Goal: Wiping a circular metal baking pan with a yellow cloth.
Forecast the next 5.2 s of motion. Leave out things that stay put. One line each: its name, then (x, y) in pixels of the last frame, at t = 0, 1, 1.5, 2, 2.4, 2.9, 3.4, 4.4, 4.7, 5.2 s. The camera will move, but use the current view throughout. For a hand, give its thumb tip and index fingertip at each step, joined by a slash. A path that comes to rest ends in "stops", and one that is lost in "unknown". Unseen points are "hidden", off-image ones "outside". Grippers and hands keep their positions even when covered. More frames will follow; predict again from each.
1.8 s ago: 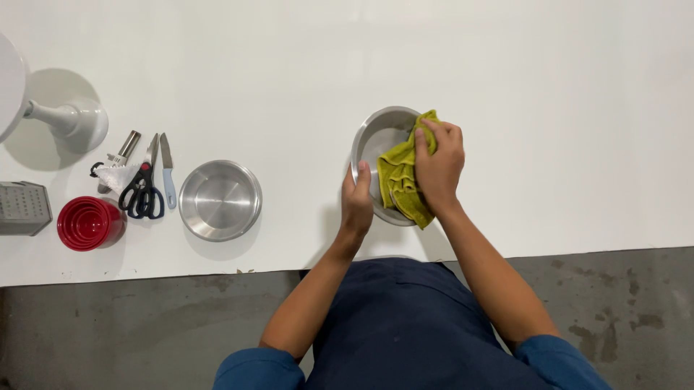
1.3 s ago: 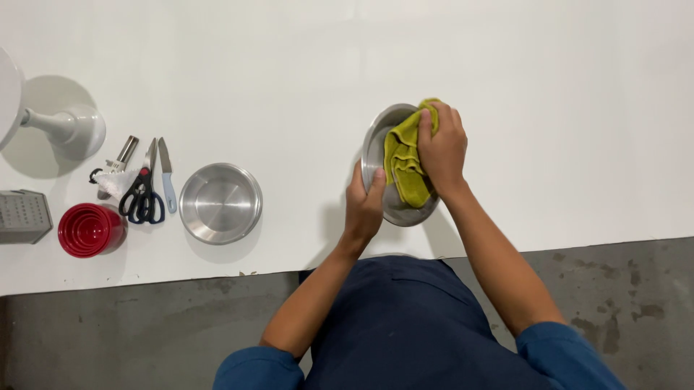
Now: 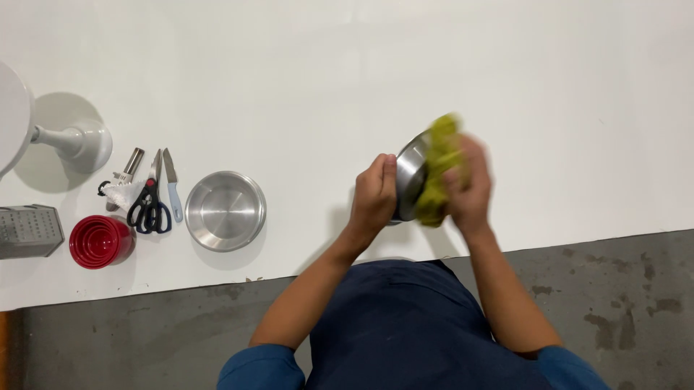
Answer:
round metal baking pan: (414, 175) (416, 164) (420, 165) (420, 173) (427, 173) (430, 168) (434, 175) (427, 177) (430, 163) (433, 158)
yellow-green cloth: (440, 170) (433, 157) (439, 155) (451, 172) (444, 177) (434, 181) (458, 168) (455, 166) (450, 169) (460, 154)
left hand: (391, 156)/(395, 175) (405, 166)/(399, 187) (414, 176)/(407, 193) (396, 167)/(397, 190) (414, 175)/(407, 198) (410, 169)/(404, 188) (418, 190)/(415, 206) (418, 203)/(409, 203) (428, 147)/(423, 166) (427, 181)/(426, 187)
right hand: (451, 168)/(454, 145) (430, 122)/(434, 124) (437, 122)/(435, 124) (457, 150)/(464, 132) (430, 159)/(442, 155) (428, 154)/(441, 155) (468, 131)/(469, 120) (468, 129)/(454, 127) (444, 151)/(440, 136) (470, 121)/(457, 105)

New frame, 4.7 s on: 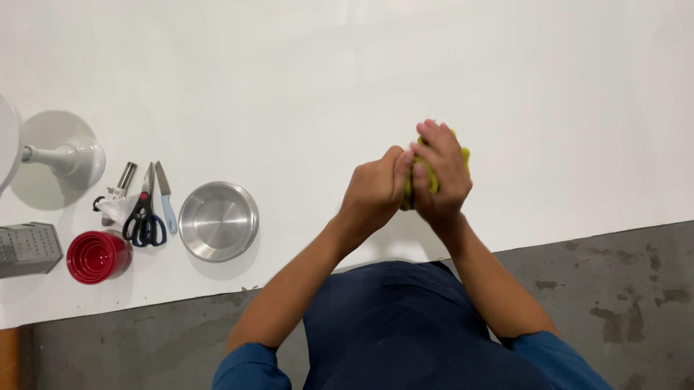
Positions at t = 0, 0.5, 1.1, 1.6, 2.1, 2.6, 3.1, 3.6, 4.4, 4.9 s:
round metal baking pan: (412, 168) (415, 163) (402, 174) (402, 175) (404, 190) (405, 177) (413, 181) (392, 179) (343, 184) (344, 188)
yellow-green cloth: (432, 173) (443, 157) (426, 168) (423, 179) (428, 172) (425, 173) (433, 179) (417, 168) (346, 195) (368, 180)
left hand: (408, 153)/(406, 171) (408, 187)/(408, 193) (393, 204)/(391, 207) (393, 186)/(390, 198) (396, 235)/(392, 235) (387, 167)/(394, 184) (387, 204)/(392, 216) (356, 182)/(371, 207) (318, 189)/(330, 208) (316, 188)/(326, 211)
right hand: (425, 156)/(419, 141) (450, 124)/(437, 108) (431, 123)/(408, 118) (419, 163)/(411, 143) (434, 140)/(412, 135) (418, 158)/(410, 142) (444, 130)/(426, 137) (428, 128)/(420, 134) (342, 189)/(344, 162) (372, 145)/(374, 137)

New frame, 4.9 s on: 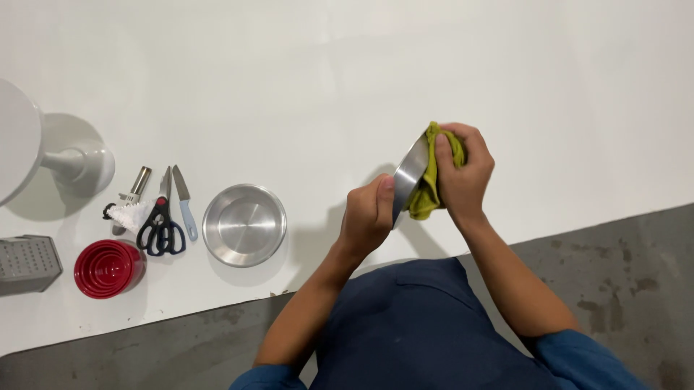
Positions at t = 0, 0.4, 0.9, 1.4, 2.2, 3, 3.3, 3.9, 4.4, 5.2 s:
round metal baking pan: (412, 178) (417, 176) (427, 192) (419, 174) (432, 175) (418, 167) (403, 173) (396, 175) (391, 178) (381, 133)
yellow-green cloth: (435, 170) (434, 178) (446, 189) (437, 174) (452, 167) (429, 171) (428, 171) (418, 171) (414, 169) (390, 207)
left hand: (388, 178)/(391, 202) (395, 182)/(398, 201) (400, 218)/(399, 227) (401, 170)/(406, 189) (409, 206)/(410, 216) (397, 169)/(399, 191) (378, 202)/(385, 216) (368, 179)/(375, 209) (365, 185)/(375, 210) (360, 174)/(374, 183)
right hand: (441, 136)/(441, 129) (428, 146)/(432, 141) (463, 138)/(444, 140) (437, 154)/(440, 145) (457, 123)/(444, 121) (416, 149)/(422, 144) (430, 119)/(428, 132) (428, 129)/(425, 136) (403, 126)/(408, 130) (404, 163)/(390, 165)

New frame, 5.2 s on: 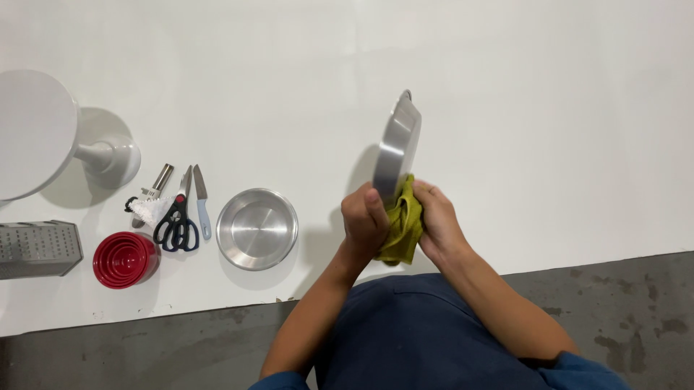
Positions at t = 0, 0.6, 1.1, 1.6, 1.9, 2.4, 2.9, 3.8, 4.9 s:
round metal baking pan: (397, 149) (391, 180) (379, 176) (394, 180) (395, 194) (403, 184) (386, 147) (442, 185) (448, 147)
yellow-green cloth: (401, 223) (413, 171) (421, 168) (390, 198) (412, 181) (434, 179) (392, 233) (458, 186) (466, 198)
left hand: (373, 189)/(386, 199) (343, 177)/(370, 199) (333, 178)/(366, 188) (344, 179)/(374, 187) (367, 189)/(384, 214) (371, 197)/(384, 221) (366, 169)/(375, 196) (420, 188)/(431, 214) (403, 140)/(427, 168)
right hand: (419, 180)/(404, 180) (402, 183)/(409, 143) (414, 171)/(413, 148) (372, 205)/(370, 188) (415, 134)/(414, 138) (444, 131)/(436, 145) (403, 189)/(383, 193) (444, 181)/(447, 170) (443, 200)/(440, 191)

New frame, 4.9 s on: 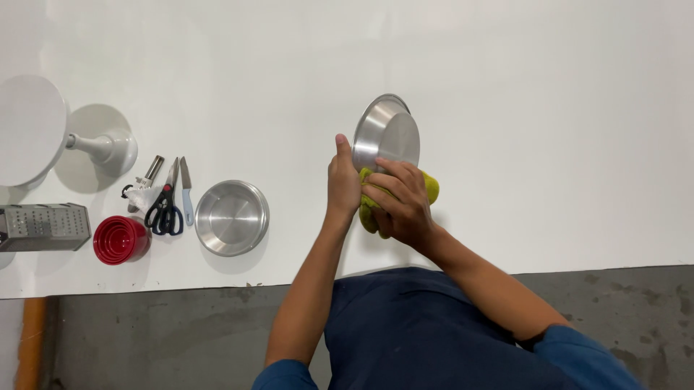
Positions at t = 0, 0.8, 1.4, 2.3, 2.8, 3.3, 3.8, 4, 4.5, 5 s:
round metal baking pan: (386, 144) (391, 163) (402, 185) (394, 185) (404, 185) (391, 192) (392, 191) (391, 194) (400, 191) (417, 199)
yellow-green cloth: (393, 196) (405, 187) (433, 212) (489, 198) (419, 199) (442, 218) (405, 178) (425, 202) (401, 186) (407, 184)
left hand: (337, 137)/(369, 165) (349, 155)/(373, 186) (424, 206)/(411, 220) (344, 187)/(355, 173) (364, 182)/(374, 166) (355, 186)/(359, 169) (357, 188)/(358, 169) (354, 188)/(358, 168) (362, 182)/(366, 166) (381, 199)/(382, 172)
right hand: (371, 197)/(365, 189) (395, 183)/(406, 151) (446, 168)/(429, 167) (493, 169)/(503, 164) (377, 216)/(373, 202) (415, 195)/(414, 187) (380, 167)/(379, 152) (409, 181)/(411, 168) (376, 178)/(373, 167) (383, 165)/(381, 151)

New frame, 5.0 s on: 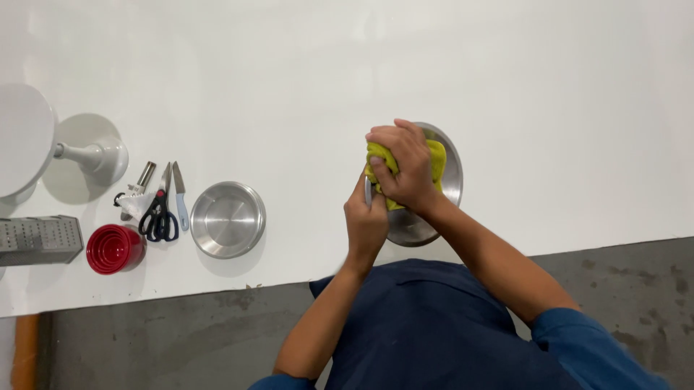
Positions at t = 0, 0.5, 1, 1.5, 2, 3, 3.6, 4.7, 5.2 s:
round metal baking pan: (414, 184) (417, 192) (408, 176) (415, 188) (425, 190) (411, 180) (391, 167) (388, 160) (373, 168)
yellow-green cloth: (403, 168) (409, 168) (422, 154) (416, 164) (437, 165) (423, 172) (419, 176) (388, 208) (414, 180)
left hand: (378, 186)/(377, 160) (390, 207)/(379, 187) (382, 192)/(383, 152) (398, 186)/(403, 144) (421, 217)/(395, 177) (391, 187)/(382, 157) (356, 173)/(356, 147) (351, 163)/(352, 141) (343, 169)/(339, 144)
right hand: (379, 151)/(376, 137) (407, 143)/(407, 145) (438, 105)/(424, 115) (396, 156)/(409, 147) (452, 121)/(441, 133) (417, 153)/(441, 134) (409, 184)/(407, 163) (368, 202)/(370, 188) (402, 175)/(402, 165)

